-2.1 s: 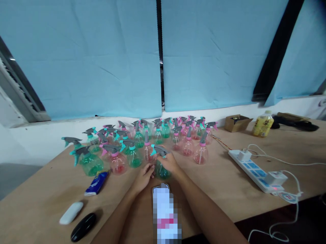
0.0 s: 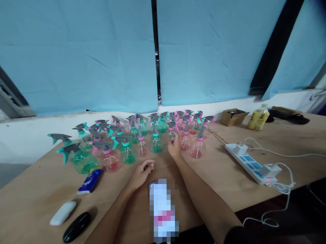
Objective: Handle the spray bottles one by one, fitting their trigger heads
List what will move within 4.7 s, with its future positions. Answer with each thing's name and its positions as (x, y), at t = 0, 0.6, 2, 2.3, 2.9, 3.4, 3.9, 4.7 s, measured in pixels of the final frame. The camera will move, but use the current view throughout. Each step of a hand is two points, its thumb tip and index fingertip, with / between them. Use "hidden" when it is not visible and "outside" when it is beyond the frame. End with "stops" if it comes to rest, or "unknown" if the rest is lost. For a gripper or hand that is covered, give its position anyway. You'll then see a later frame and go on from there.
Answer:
pink spray bottle with grey and pink trigger: (172, 135) (173, 138) (162, 156) (161, 159) (163, 162) (163, 162) (163, 162) (164, 156)
left hand: (153, 165)/(155, 163) (153, 165)/(155, 162) (152, 163)/(152, 160) (152, 164)/(153, 159) (152, 164)/(153, 159) (152, 164)/(153, 160) (152, 164)/(153, 162) (151, 165)/(151, 168)
right hand: (171, 141)/(172, 133) (170, 141)/(170, 134) (158, 146)/(161, 146) (158, 150)/(155, 140) (158, 153)/(154, 153) (158, 152)/(152, 151) (158, 153)/(152, 153) (161, 146)/(159, 141)

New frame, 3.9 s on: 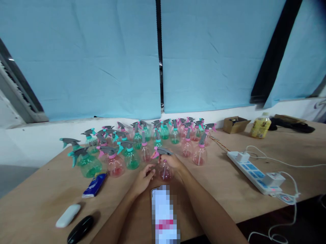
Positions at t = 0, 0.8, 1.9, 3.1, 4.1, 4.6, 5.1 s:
pink spray bottle with grey and pink trigger: (166, 167) (166, 162) (172, 145) stops
pink spray bottle with grey and pink trigger: (187, 145) (187, 145) (187, 145) (185, 146) (169, 162) (167, 167) (166, 167)
left hand: (155, 170)/(156, 167) (154, 170)/(154, 174) (155, 171)/(156, 170) stops
right hand: (161, 159)/(155, 158) (163, 152)/(162, 146) (173, 154)/(174, 141) (182, 149)/(189, 141) (165, 154)/(165, 144) (161, 160)/(159, 159) (161, 159)/(158, 158)

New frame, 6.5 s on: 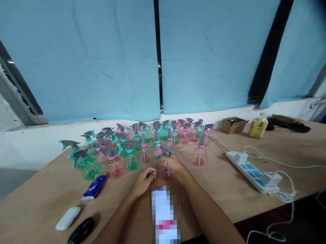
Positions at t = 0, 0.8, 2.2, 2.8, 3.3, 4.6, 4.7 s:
pink spray bottle with grey and pink trigger: (167, 167) (179, 151) (186, 146) stops
pink spray bottle with grey and pink trigger: (200, 153) (200, 153) (200, 153) (194, 153) (170, 164) (168, 168) (168, 169)
right hand: (162, 158)/(160, 157) (176, 150)/(182, 141) (185, 144)/(196, 137) (191, 144)/(198, 136) (164, 154)/(160, 153) (162, 159)/(160, 160) (162, 159)/(160, 159)

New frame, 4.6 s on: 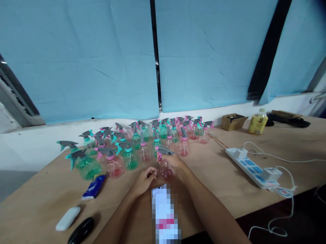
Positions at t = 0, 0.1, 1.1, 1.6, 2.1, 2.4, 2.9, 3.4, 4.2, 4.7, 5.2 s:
pink spray bottle with grey and pink trigger: (168, 167) (168, 167) (168, 162) (186, 155) (200, 151) stops
pink spray bottle with grey and pink trigger: (114, 165) (114, 165) (114, 165) (114, 165) (113, 163) (115, 168) (137, 170) (153, 167) (164, 169) stops
left hand: (156, 172)/(158, 173) (156, 172)/(158, 173) (144, 164)/(143, 160) (111, 163)/(94, 162) (121, 161)/(104, 155) (121, 162)/(112, 160) (141, 164)/(138, 164) unknown
right hand: (161, 158)/(159, 158) (162, 158)/(159, 158) (164, 153)/(161, 149) (183, 152)/(189, 139) (198, 146)/(204, 136) (196, 145)/(209, 137) (175, 156)/(176, 146) (161, 168)/(159, 152) (157, 160)/(155, 157) (159, 162)/(156, 162) (159, 162)/(157, 163)

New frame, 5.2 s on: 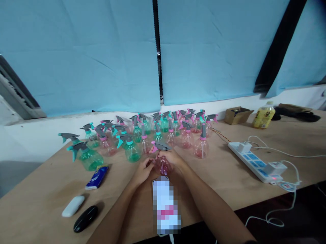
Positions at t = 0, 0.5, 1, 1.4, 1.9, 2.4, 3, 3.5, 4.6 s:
pink spray bottle with grey and pink trigger: (164, 162) (163, 162) (163, 162) (163, 162) (163, 162) (161, 159) (148, 156) (128, 168) (108, 172)
left hand: (155, 161)/(157, 162) (156, 162)/(158, 162) (156, 163)/(158, 163) (156, 163)/(158, 163) (156, 163)/(158, 162) (153, 161)/(153, 163) (159, 171)/(163, 169) (160, 169)/(162, 170) (134, 156)/(126, 155)
right hand: (160, 155)/(158, 155) (159, 156)/(157, 155) (158, 155)/(157, 156) (159, 155)/(156, 156) (158, 155)/(156, 156) (160, 150)/(158, 147) (152, 155)/(151, 149) (154, 150)/(141, 159) (159, 147)/(148, 153)

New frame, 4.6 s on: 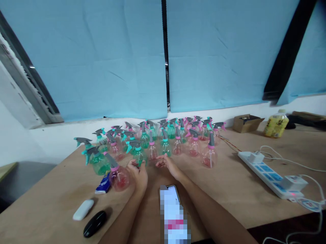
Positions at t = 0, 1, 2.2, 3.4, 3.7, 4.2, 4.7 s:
green spray bottle with grey and teal trigger: (140, 155) (140, 157) (162, 163) (172, 169) (169, 167) stops
left hand: (142, 161)/(135, 160) (147, 161)/(133, 158) (164, 169)/(158, 156) (164, 167)/(166, 166) (160, 166)/(161, 168) stops
right hand: (167, 153)/(156, 159) (165, 155)/(156, 163) (165, 156)/(164, 155) (166, 159)/(161, 157) (164, 158)/(157, 156) (163, 157)/(159, 158) (163, 157)/(161, 158)

